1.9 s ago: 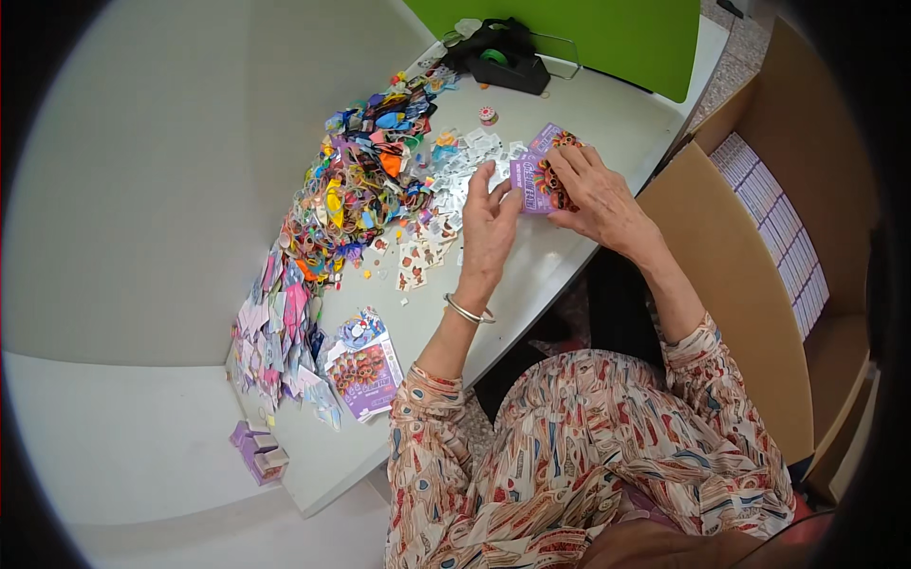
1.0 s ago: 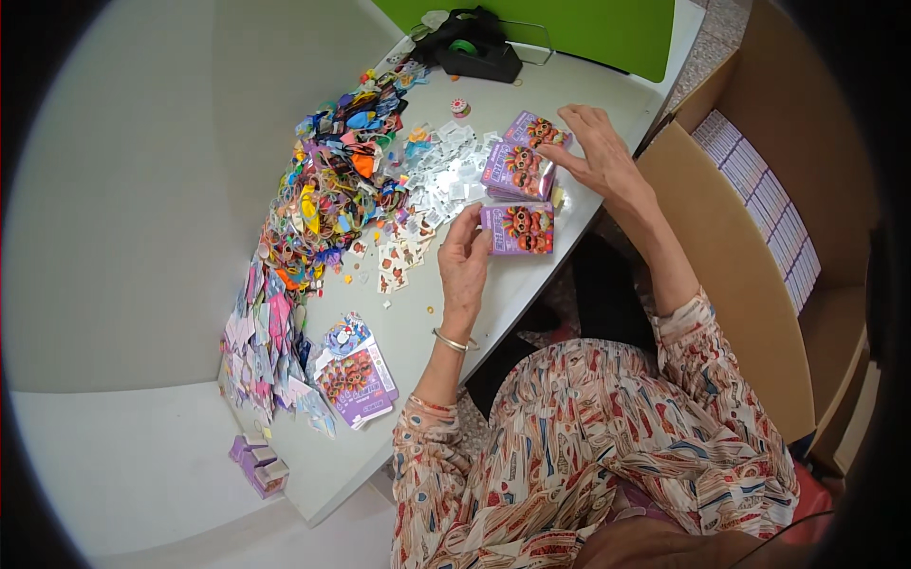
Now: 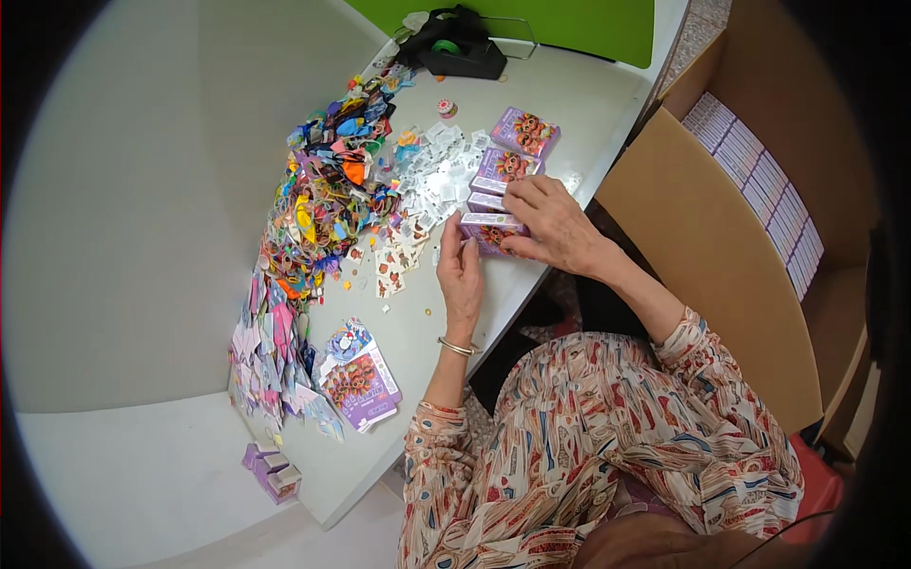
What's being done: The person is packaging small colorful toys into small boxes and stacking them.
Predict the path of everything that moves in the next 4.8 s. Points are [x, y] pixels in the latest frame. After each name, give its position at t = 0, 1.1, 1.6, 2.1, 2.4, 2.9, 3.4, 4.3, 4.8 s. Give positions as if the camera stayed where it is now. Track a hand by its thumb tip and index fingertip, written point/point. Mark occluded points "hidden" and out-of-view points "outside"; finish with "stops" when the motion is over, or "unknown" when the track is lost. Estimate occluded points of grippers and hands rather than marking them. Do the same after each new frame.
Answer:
purple toy box: [494, 235] [503, 241] [495, 241] [502, 260] [499, 251] [499, 251] [495, 210] [500, 236] [499, 232]
purple toy box: [491, 203] [525, 212] [520, 211] [530, 233] [530, 222] [522, 224] [516, 189] [513, 221] [511, 217]
purple toy box: [507, 169] [504, 196] [502, 198] [516, 216] [511, 204] [502, 206] [510, 175] [512, 207] [510, 199]
purple toy box: [525, 132] [525, 132] [525, 132] [525, 132] [525, 132] [525, 132] [518, 131] [529, 140] [515, 148]
left hand: [475, 239]/[456, 211] [498, 258]/[483, 191] [490, 258]/[467, 194] [499, 277]/[472, 203] [497, 269]/[469, 200] [496, 269]/[475, 202] [488, 228]/[495, 165] [488, 250]/[499, 195] [490, 244]/[500, 190]
right hand: [512, 243]/[513, 205] [539, 213]/[531, 201] [535, 204]/[526, 196] [532, 212]/[522, 219] [535, 214]/[522, 209] [532, 218]/[527, 223] [522, 144]/[540, 115] [534, 141]/[538, 130] [523, 145]/[529, 129]

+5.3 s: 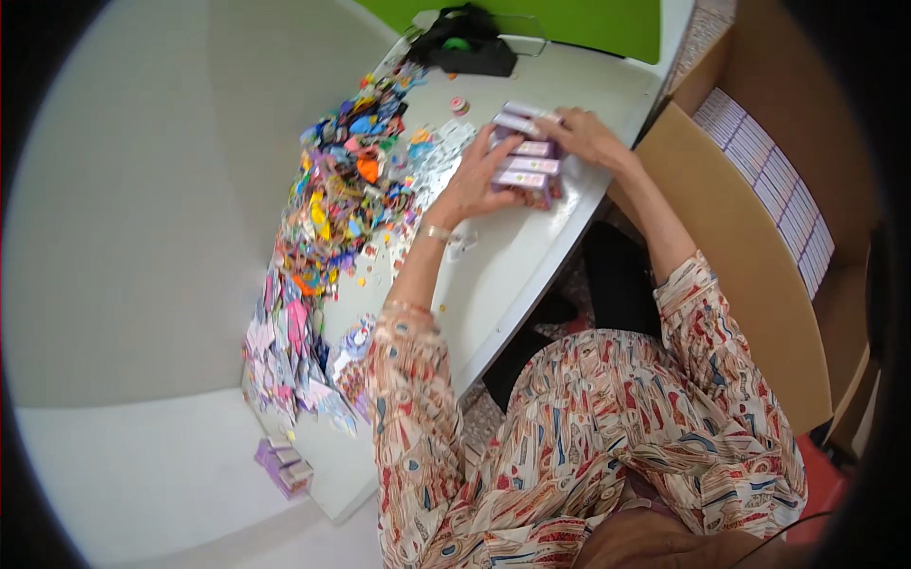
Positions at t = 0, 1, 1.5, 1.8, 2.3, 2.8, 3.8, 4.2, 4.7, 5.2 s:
purple toy box: [522, 186] [532, 160] [522, 174] stops
purple toy box: [531, 166] [525, 132] [533, 141] stops
purple toy box: [530, 148] [529, 129] [529, 121] stops
purple toy box: [520, 127] [527, 110] stops
purple toy box: [532, 114] [540, 95] [543, 87] stops
purple toy box: hidden hidden [364, 395] [388, 349] [430, 301] [456, 306] [482, 303] [483, 310] [487, 308] [497, 308]
purple illustrated card: hidden hidden [354, 348] [369, 307] [381, 319] stops
left hand: [517, 199]/[515, 137] [408, 331]/[377, 295] [390, 373]/[371, 361] [399, 307]/[391, 315] [434, 307]/[415, 287] [462, 306]/[434, 280] [490, 306]/[471, 272] [468, 295]/[469, 281] [478, 309]/[475, 285] [481, 303]/[468, 280]
right hand: [536, 126]/[554, 126] [542, 155]/[535, 99] [482, 326]/[461, 275] [440, 364]/[432, 291] [468, 319]/[476, 260] [481, 323]/[485, 285] [511, 324]/[504, 291] [516, 331]/[506, 295] [518, 330]/[509, 293] [521, 322]/[510, 264]

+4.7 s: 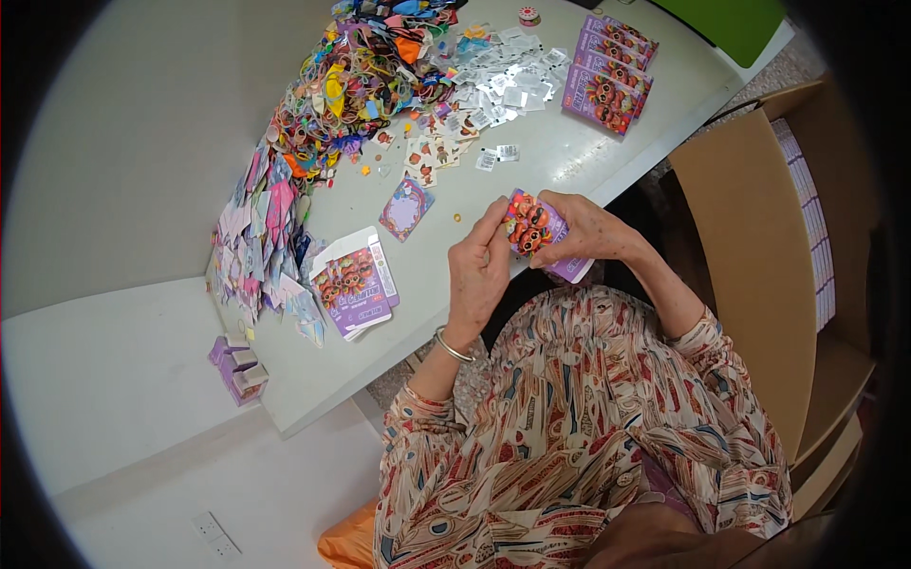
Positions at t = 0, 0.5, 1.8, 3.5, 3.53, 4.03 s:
purple toy box: [541, 230] [550, 231] [583, 163] [557, 167] stops
left hand: [501, 228]/[504, 202] [506, 223]/[495, 194] [479, 165]/[479, 158] [468, 141]/[458, 139] [469, 140]/[458, 136] [417, 125]/[419, 124]
right hand: [538, 265]/[535, 221] [545, 256]/[545, 191] [584, 201]/[600, 127] [565, 208]/[575, 139] stops

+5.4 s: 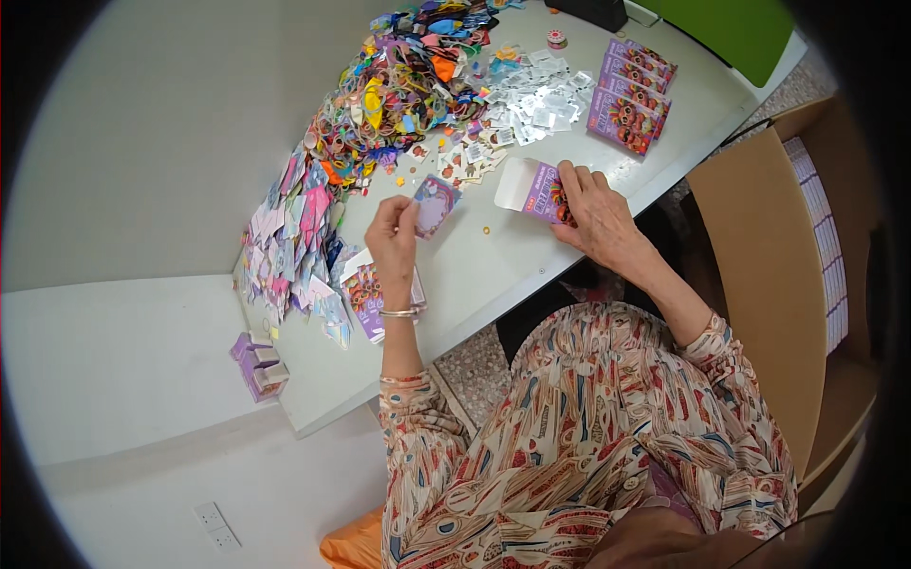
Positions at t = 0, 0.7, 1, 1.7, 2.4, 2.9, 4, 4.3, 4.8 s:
purple toy box: [548, 193] [546, 203] [542, 206] [537, 203] [536, 204] [532, 202] [529, 198] [533, 200] [546, 185]
purple illustrated card: [434, 206] [511, 196] hidden hidden hidden hidden hidden hidden hidden
black hair tie: hidden hidden hidden hidden hidden hidden [469, 160] [500, 178] hidden
left hand: [420, 207]/[415, 204] [493, 201]/[486, 191] [493, 199]/[494, 190] [391, 165]/[385, 164] [489, 190]/[489, 180] [414, 146]/[405, 148] [436, 149]/[442, 150] [486, 168]/[488, 168] [496, 184]/[494, 169]
right hand: [565, 228]/[566, 169] [564, 238]/[562, 175] [558, 241]/[559, 180] [554, 239]/[558, 179] [549, 239]/[555, 182] [549, 238]/[555, 181] [543, 235]/[553, 182] [545, 236]/[557, 184] [551, 223]/[567, 168]

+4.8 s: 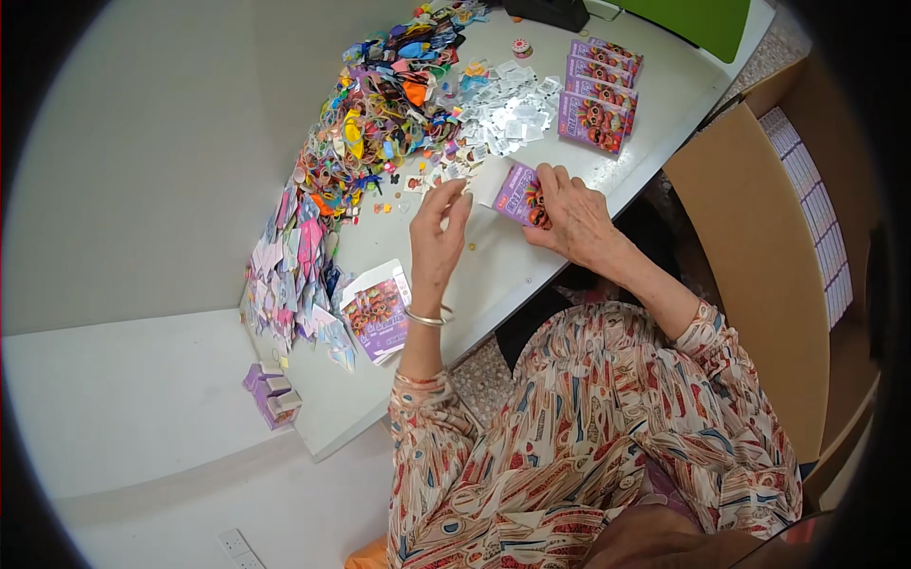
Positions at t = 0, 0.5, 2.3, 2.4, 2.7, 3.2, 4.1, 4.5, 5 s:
purple toy box: [524, 196] [521, 196] [538, 206] [537, 207] [534, 208] [535, 210] [537, 201] [574, 136] [576, 141]
left hand: [475, 203]/[472, 187] [513, 206]/[476, 177] [514, 205]/[513, 185] [515, 206]/[514, 184] [511, 204]/[515, 189] [503, 209]/[510, 200] [519, 213]/[511, 194] [493, 270]/[471, 249] [415, 303]/[370, 298]
right hand: [534, 233]/[543, 177] [529, 232]/[535, 149] [541, 235]/[532, 175] [541, 235]/[532, 175] [543, 237]/[530, 170] [546, 234]/[527, 173] [547, 231]/[539, 167] [580, 153]/[584, 85] [515, 273]/[498, 219]

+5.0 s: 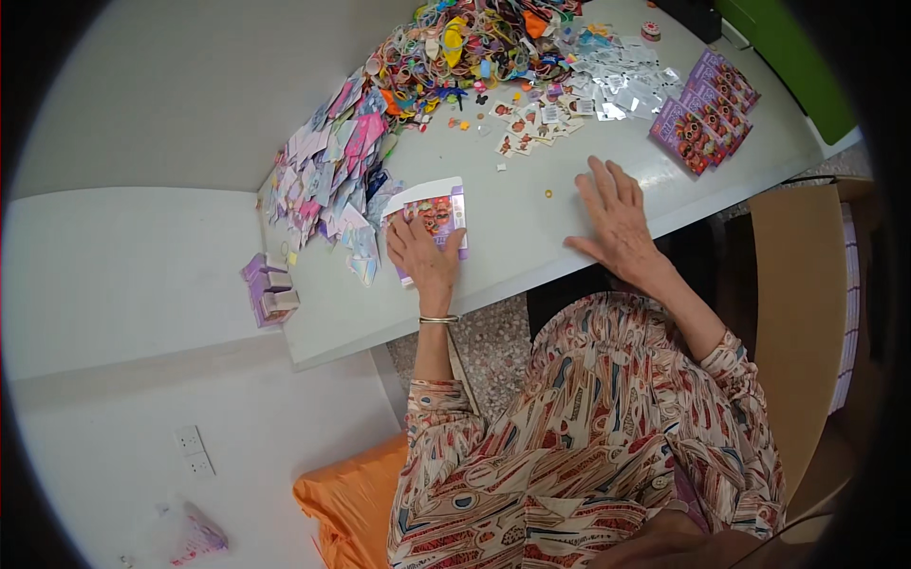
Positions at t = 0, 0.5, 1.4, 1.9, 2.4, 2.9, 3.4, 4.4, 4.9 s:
purple toy box: [428, 226] [474, 214] [569, 185] [581, 196] [592, 197] [607, 226] [612, 219] [612, 224] [611, 184]
left hand: [459, 232]/[414, 212] [445, 194]/[426, 187] [550, 194]/[523, 165] [551, 194]/[550, 174] [558, 200]/[542, 162] [580, 223]/[576, 165] [591, 226]/[586, 171] [569, 212]/[581, 190] [567, 181]/[576, 172]
right hand: [578, 237]/[585, 176] [536, 244]/[551, 198] [555, 233]/[597, 167] [574, 233]/[594, 174] [583, 230]/[582, 193] [599, 259]/[586, 223] [600, 246]/[588, 216] [598, 250]/[592, 218] [610, 241]/[620, 144]

